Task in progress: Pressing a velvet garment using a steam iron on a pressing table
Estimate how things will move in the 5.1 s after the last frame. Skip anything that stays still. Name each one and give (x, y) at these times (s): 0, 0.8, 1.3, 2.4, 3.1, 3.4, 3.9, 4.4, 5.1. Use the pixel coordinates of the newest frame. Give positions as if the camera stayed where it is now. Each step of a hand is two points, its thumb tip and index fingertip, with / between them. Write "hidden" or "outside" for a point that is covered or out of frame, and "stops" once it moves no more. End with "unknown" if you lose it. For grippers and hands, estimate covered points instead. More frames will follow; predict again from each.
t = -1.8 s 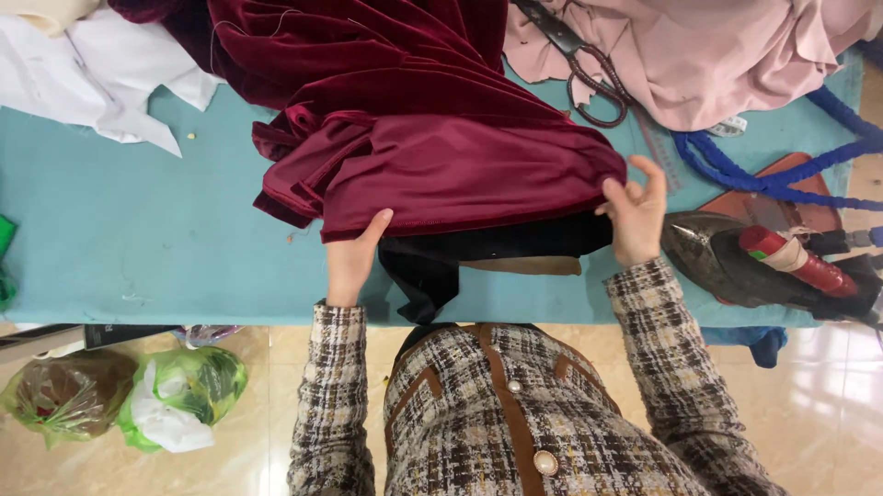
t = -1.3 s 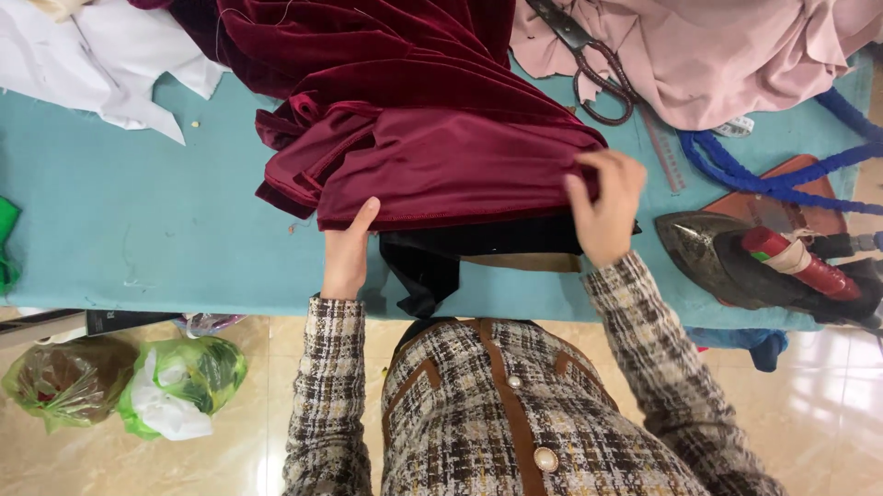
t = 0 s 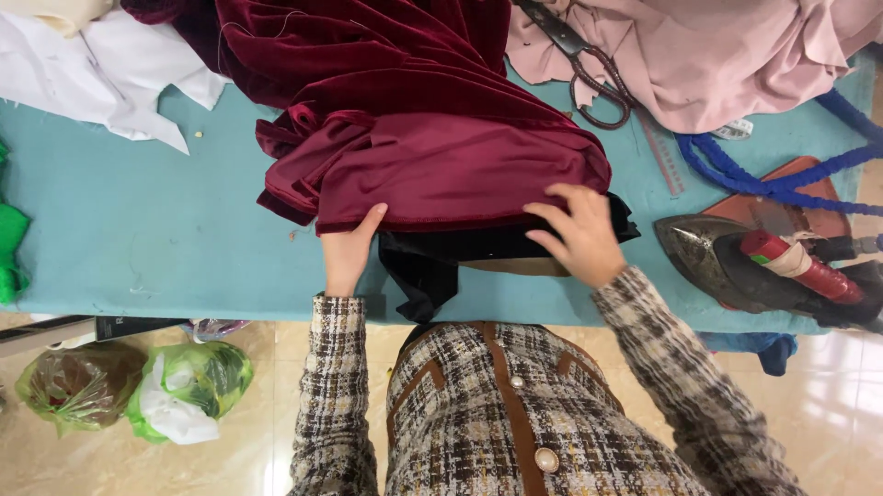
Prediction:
burgundy velvet garment: (421, 127) (417, 131) (417, 134) (418, 135) (418, 126) (418, 132) (391, 123) (385, 128) (405, 101)
steam iron with red handle: (763, 269) (653, 266) (487, 230) (562, 235) (761, 260) (771, 264) stops
left hand: (380, 206)/(350, 182) (374, 215)/(361, 196) (364, 214)/(354, 189) (361, 211)/(350, 189) (367, 201)/(392, 182) (420, 233)/(417, 258) (286, 209)/(315, 189) (336, 205)/(337, 183) (296, 174)/(324, 154)
right hand: (531, 230)/(533, 205) (651, 258)/(658, 241) (451, 244)/(481, 213) (526, 235)/(556, 206) (761, 212)/(775, 213) (579, 154)/(581, 129) (606, 61)/(612, 65) (484, 142)/(491, 122) (634, 13)/(604, 26)

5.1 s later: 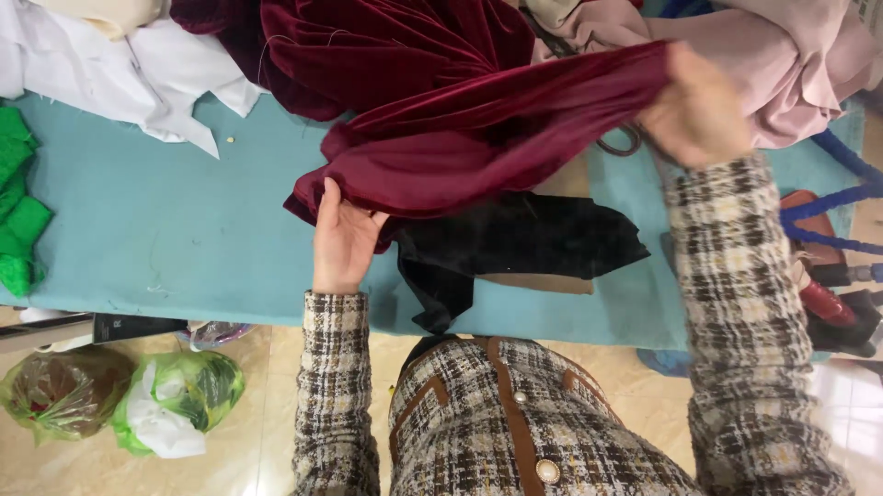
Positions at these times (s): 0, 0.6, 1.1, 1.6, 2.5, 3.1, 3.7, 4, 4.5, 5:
burgundy velvet garment: (441, 117) (443, 123) (445, 116) (442, 135) (446, 142) stops
steam iron with red handle: (800, 296) (800, 296) (800, 296) (800, 296) (800, 296) (800, 296) (800, 296) (800, 296) (765, 285) (657, 279)
left hand: (329, 180)/(357, 163) (374, 192)/(396, 172) (353, 155)/(359, 176) (381, 202)/(385, 192) (361, 214)/(363, 209) (361, 219)/(359, 208) (407, 224)/(346, 196) (388, 230)/(333, 216) (486, 274)/(477, 227) (436, 295)/(417, 253)
right hand: (658, 49)/(629, 59) (609, 172)/(616, 160) (613, 141)/(611, 140) (630, 181)/(638, 173) (640, 192)/(642, 186) (628, 201)/(631, 194) (610, 221)/(639, 194) (611, 223)/(651, 197) (755, 279)/(770, 249) (650, 283)/(663, 245)

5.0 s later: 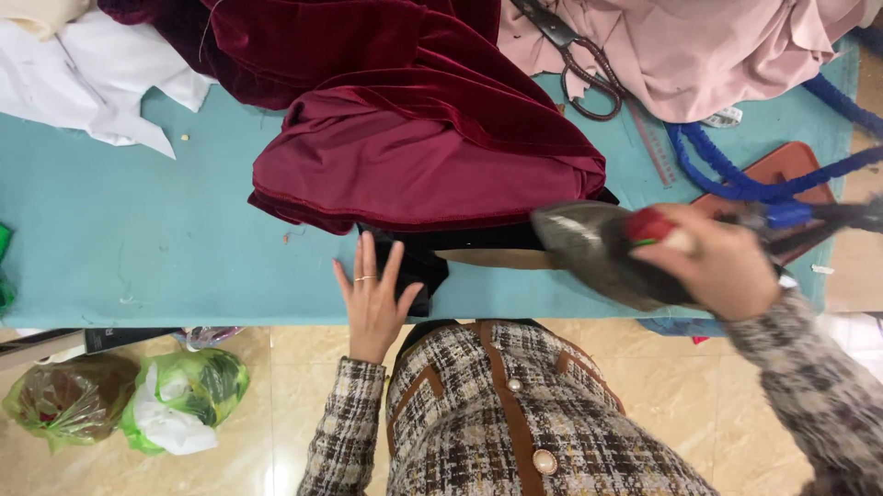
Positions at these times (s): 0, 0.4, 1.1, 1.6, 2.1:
steam iron with red handle: (642, 256) (515, 224) (619, 238) (486, 221) (590, 226)
left hand: (421, 281)/(397, 240) (390, 257)/(372, 223) (387, 247)/(365, 208) (346, 261)/(327, 229) (382, 240)/(376, 243)
right hand: (640, 254)/(652, 213) (471, 243)/(503, 213) (593, 248)/(628, 226) (443, 243)/(467, 207) (551, 242)/(584, 216)

